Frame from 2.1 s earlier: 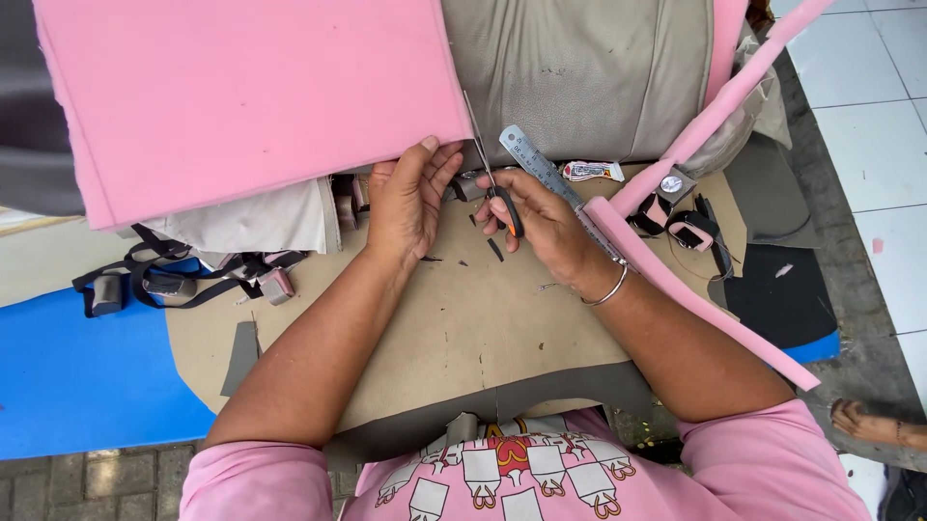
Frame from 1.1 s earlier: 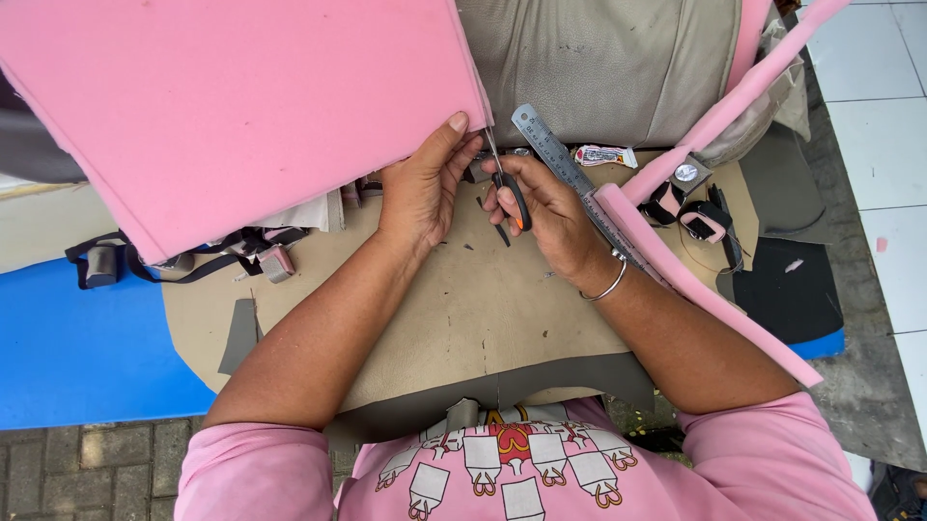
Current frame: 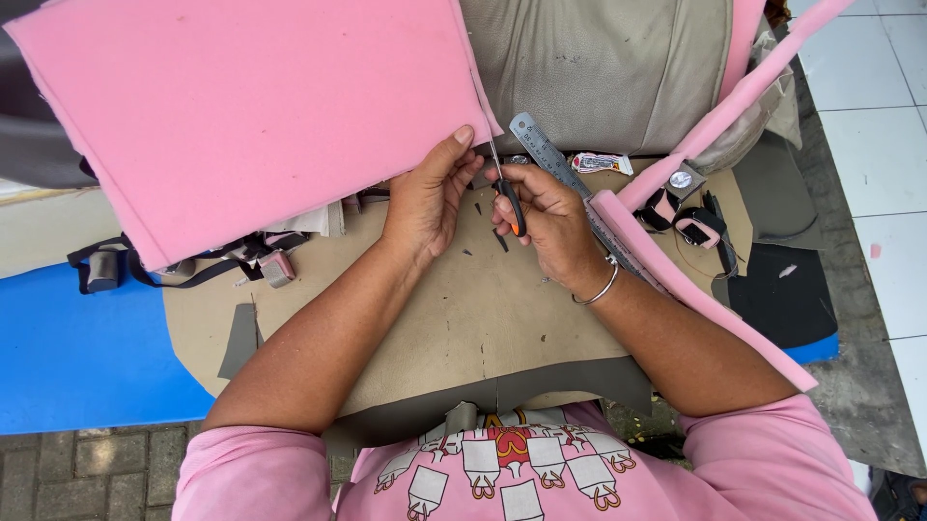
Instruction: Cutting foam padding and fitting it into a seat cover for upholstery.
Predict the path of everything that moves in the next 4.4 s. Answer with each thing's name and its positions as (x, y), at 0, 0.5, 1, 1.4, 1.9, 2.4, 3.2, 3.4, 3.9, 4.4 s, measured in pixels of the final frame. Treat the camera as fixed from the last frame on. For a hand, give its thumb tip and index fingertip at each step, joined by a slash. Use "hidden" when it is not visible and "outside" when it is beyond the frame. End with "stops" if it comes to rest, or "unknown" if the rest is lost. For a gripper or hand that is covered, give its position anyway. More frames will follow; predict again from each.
pink foam sheet: (261, 104) (286, 100) (290, 97) (297, 97) (315, 90) (320, 85) (344, 91) (360, 91) (385, 92) (390, 93)
black and orange scissors: (500, 174) (507, 166) (513, 167) (518, 167) (526, 161) (527, 163) (546, 153) (555, 146) (568, 135) (570, 133)
short pink foam strip: hidden hidden hidden (507, 81) (515, 74) (518, 82) (544, 89) (557, 91) (577, 97) (581, 98)
left hand: (469, 130)/(461, 134) (483, 143)/(470, 149) (489, 148)/(474, 152) (496, 152)/(479, 154) (503, 158)/(486, 162) (479, 139)/(471, 148) (510, 151)/(497, 149) (521, 157)/(509, 154) (531, 163)/(520, 161) (533, 169)/(524, 169)
right hand: (496, 199)/(491, 174) (504, 188)/(497, 164) (507, 185)/(500, 165) (511, 183)/(507, 160) (516, 175)/(510, 156) (516, 171)/(513, 152) (534, 157)/(531, 139) (543, 149)/(543, 128) (552, 141)/(553, 122) (555, 133)/(562, 115)

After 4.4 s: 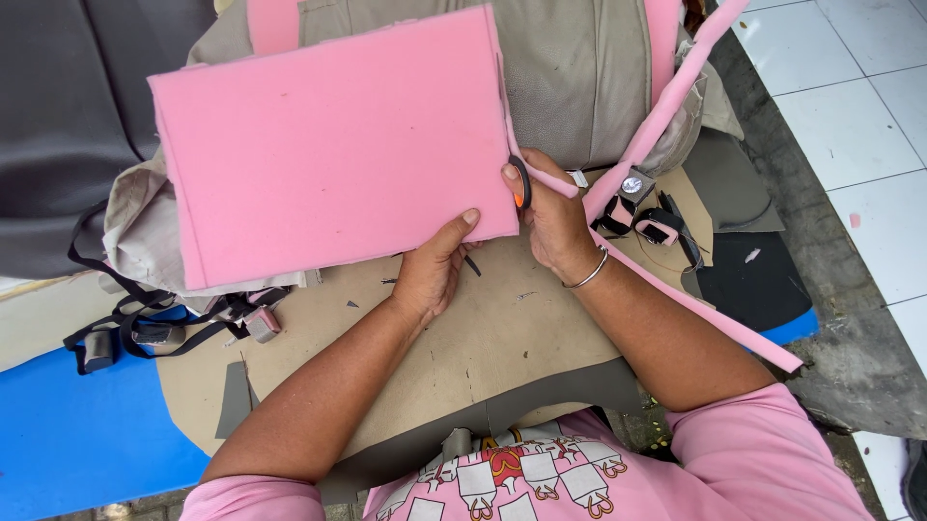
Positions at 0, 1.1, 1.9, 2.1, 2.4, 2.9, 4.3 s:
pink foam sheet: (338, 151) (364, 150) (378, 151) (383, 154) (381, 152) (392, 156) (185, 178)
black and orange scissors: (516, 159) (531, 147) (543, 137) (550, 129) (548, 133) (560, 114) (495, 176)
short pink foam strip: (511, 130) (542, 136) (558, 141) (577, 144) (575, 145) (615, 157) (628, 174)
left hand: (479, 199)/(473, 200) (492, 217)/(486, 213) (500, 221)/(495, 216) (505, 223)/(498, 217) (503, 222)/(497, 215) (509, 230)/(504, 223) (432, 191)/(411, 160)
right hand: (501, 162)/(507, 144) (514, 153)/(519, 141) (527, 143)/(531, 136) (534, 139)/(538, 136) (531, 142)/(538, 132) (547, 128)/(549, 124) (488, 219)/(487, 169)

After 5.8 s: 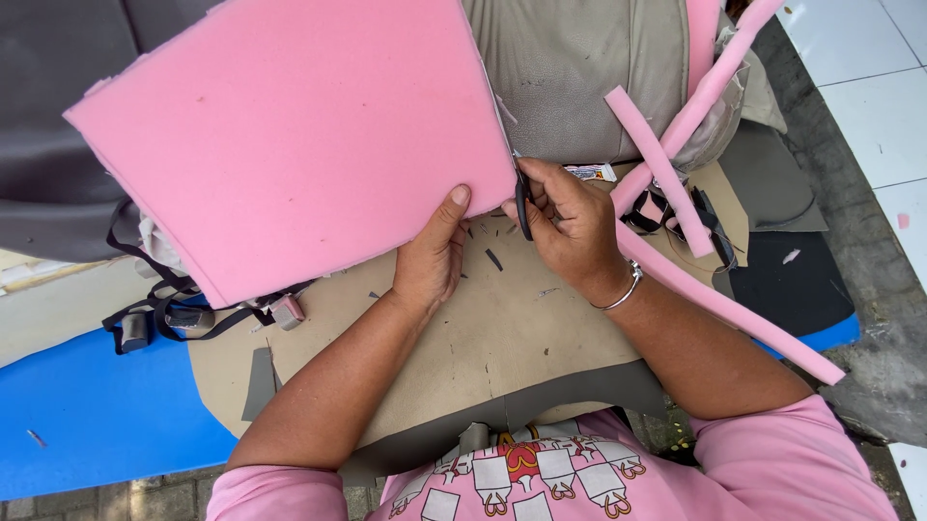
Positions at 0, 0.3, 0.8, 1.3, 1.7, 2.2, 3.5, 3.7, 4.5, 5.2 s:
pink foam sheet: (304, 133) (274, 136) (269, 140) (281, 137) (290, 138) (306, 136) (357, 144) (374, 142) (350, 112) (424, 85)
black and orange scissors: (516, 164) (517, 153) (492, 168) (497, 171) (502, 168) (512, 161) (528, 147) (543, 140) (565, 114) (546, 229)
left hand: (467, 173)/(457, 161) (453, 170)/(440, 157) (424, 162)/(419, 156) (433, 169)/(430, 164) (438, 168)/(437, 161) (459, 172)/(453, 159) (496, 192)/(497, 184) (511, 201)/(508, 188) (470, 200)/(454, 172) (344, 149)/(339, 119)
right hand: (515, 195)/(516, 161) (511, 201)/(518, 156) (498, 212)/(496, 174) (497, 209)/(499, 174) (506, 204)/(508, 174) (507, 201)/(512, 164) (525, 183)/(533, 149) (535, 176)/(543, 143) (551, 155)/(565, 107) (573, 234)/(544, 229)

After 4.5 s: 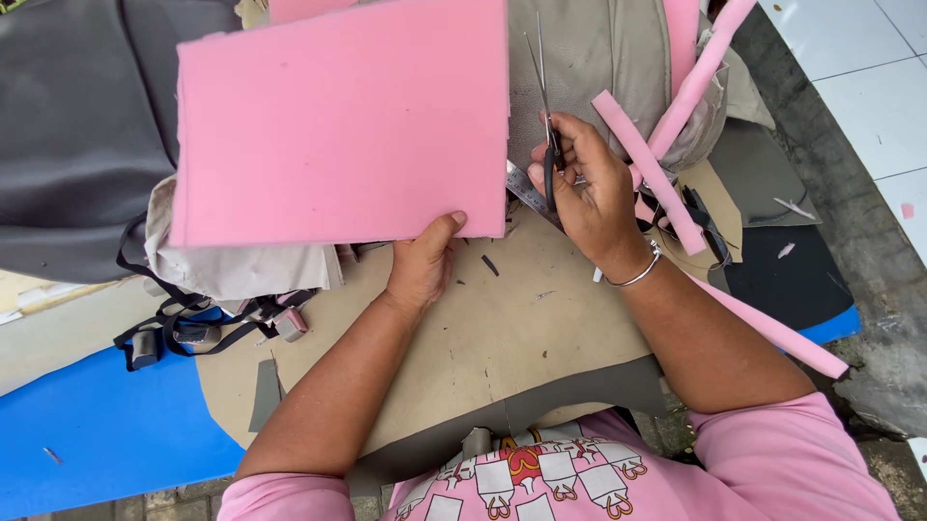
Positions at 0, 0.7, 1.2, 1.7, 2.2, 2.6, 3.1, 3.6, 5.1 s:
pink foam sheet: (343, 130) (413, 102) (433, 140) (432, 146) (432, 144) (429, 138) (363, 68) (373, 67) (379, 61)
black and orange scissors: (547, 123) (536, 234) (507, 237) (498, 240) (499, 238) (493, 248) (544, 129) (535, 128) (546, 115)
left hand: (463, 209)/(446, 183) (339, 166)/(333, 138) (343, 174)/(346, 136) (342, 179)/(347, 154) (346, 178)/(349, 161) (340, 173)/(339, 133) (315, 166)/(298, 129) (339, 165)/(318, 129) (361, 183)/(328, 126)
right hand: (536, 163)/(548, 116) (562, 239)/(535, 234) (537, 246)/(512, 242) (525, 250)/(507, 244) (523, 252)/(508, 244) (527, 265)/(497, 253) (544, 163)/(540, 125) (529, 166)/(541, 126) (544, 152)/(554, 113)

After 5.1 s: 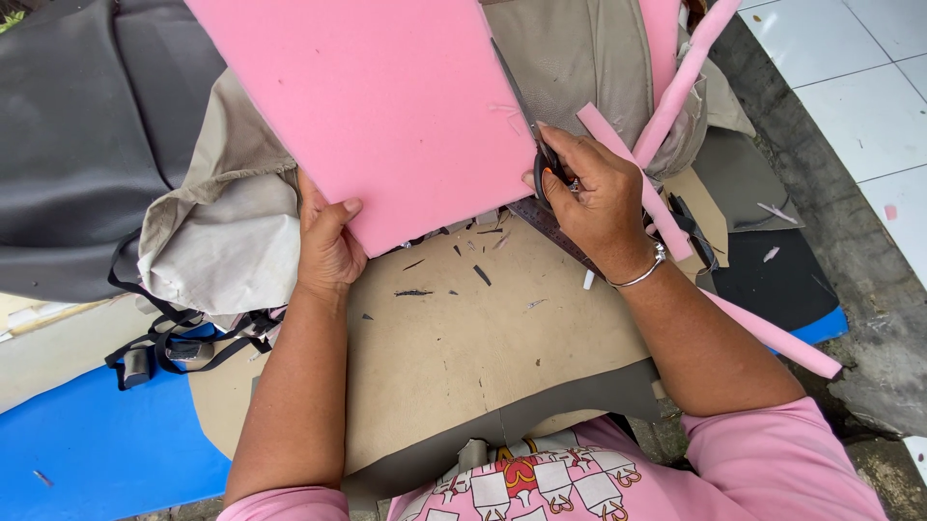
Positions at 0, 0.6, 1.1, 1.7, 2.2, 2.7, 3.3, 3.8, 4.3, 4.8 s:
pink foam sheet: (369, 80) (310, 104) (425, 175) (426, 178) (430, 181) (447, 198) (452, 213) (454, 206) (470, 221) (477, 226)
black and orange scissors: (533, 130) (511, 154) (535, 139) (529, 142) (530, 146) (538, 138) (534, 144) (540, 140) stops
left hand: (353, 199)/(320, 144) (289, 181)/(290, 143) (381, 206)/(380, 175) (385, 204)/(383, 178) (385, 201)/(385, 177) (401, 218)/(401, 191) (393, 210)/(384, 176) (394, 207)/(387, 177) (412, 222)/(410, 191) (415, 227)/(417, 198)
right hand: (532, 165)/(541, 128) (524, 184)/(519, 147) (532, 175)/(537, 143) (528, 172)/(531, 148) (527, 174)/(528, 151) (534, 165)/(537, 141) (531, 167)/(535, 140) (535, 173)/(541, 139) (539, 168)/(544, 134) (540, 165)/(543, 134)

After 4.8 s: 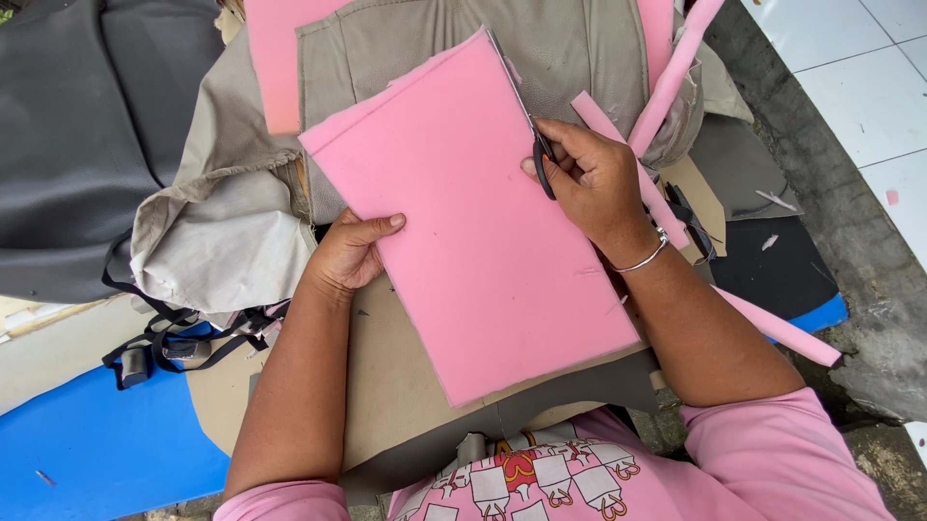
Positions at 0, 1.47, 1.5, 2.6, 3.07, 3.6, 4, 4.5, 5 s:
pink foam sheet: (469, 217) (464, 261) (467, 268) (415, 250) (496, 255) (271, 107) (246, 147) (244, 155) (244, 154)
black and orange scissors: (532, 122) (553, 104) (552, 108) (479, 169) (482, 168) (485, 166) (475, 182) (458, 204) (458, 205)
left hand: (407, 219)/(408, 190) (392, 224)/(403, 200) (394, 222)/(403, 200) (480, 279)/(428, 162) (483, 289)/(447, 178) (351, 191)/(379, 155) (400, 181)/(379, 167) (391, 180)/(368, 166) (391, 180)/(377, 169)
right hand: (530, 154)/(532, 122) (550, 126)/(539, 105) (550, 129)/(540, 110) (480, 200)/(487, 150) (484, 216)/(465, 179) (480, 206)/(475, 166) (473, 217)/(464, 182) (461, 233)/(446, 210) (462, 234)/(447, 211)

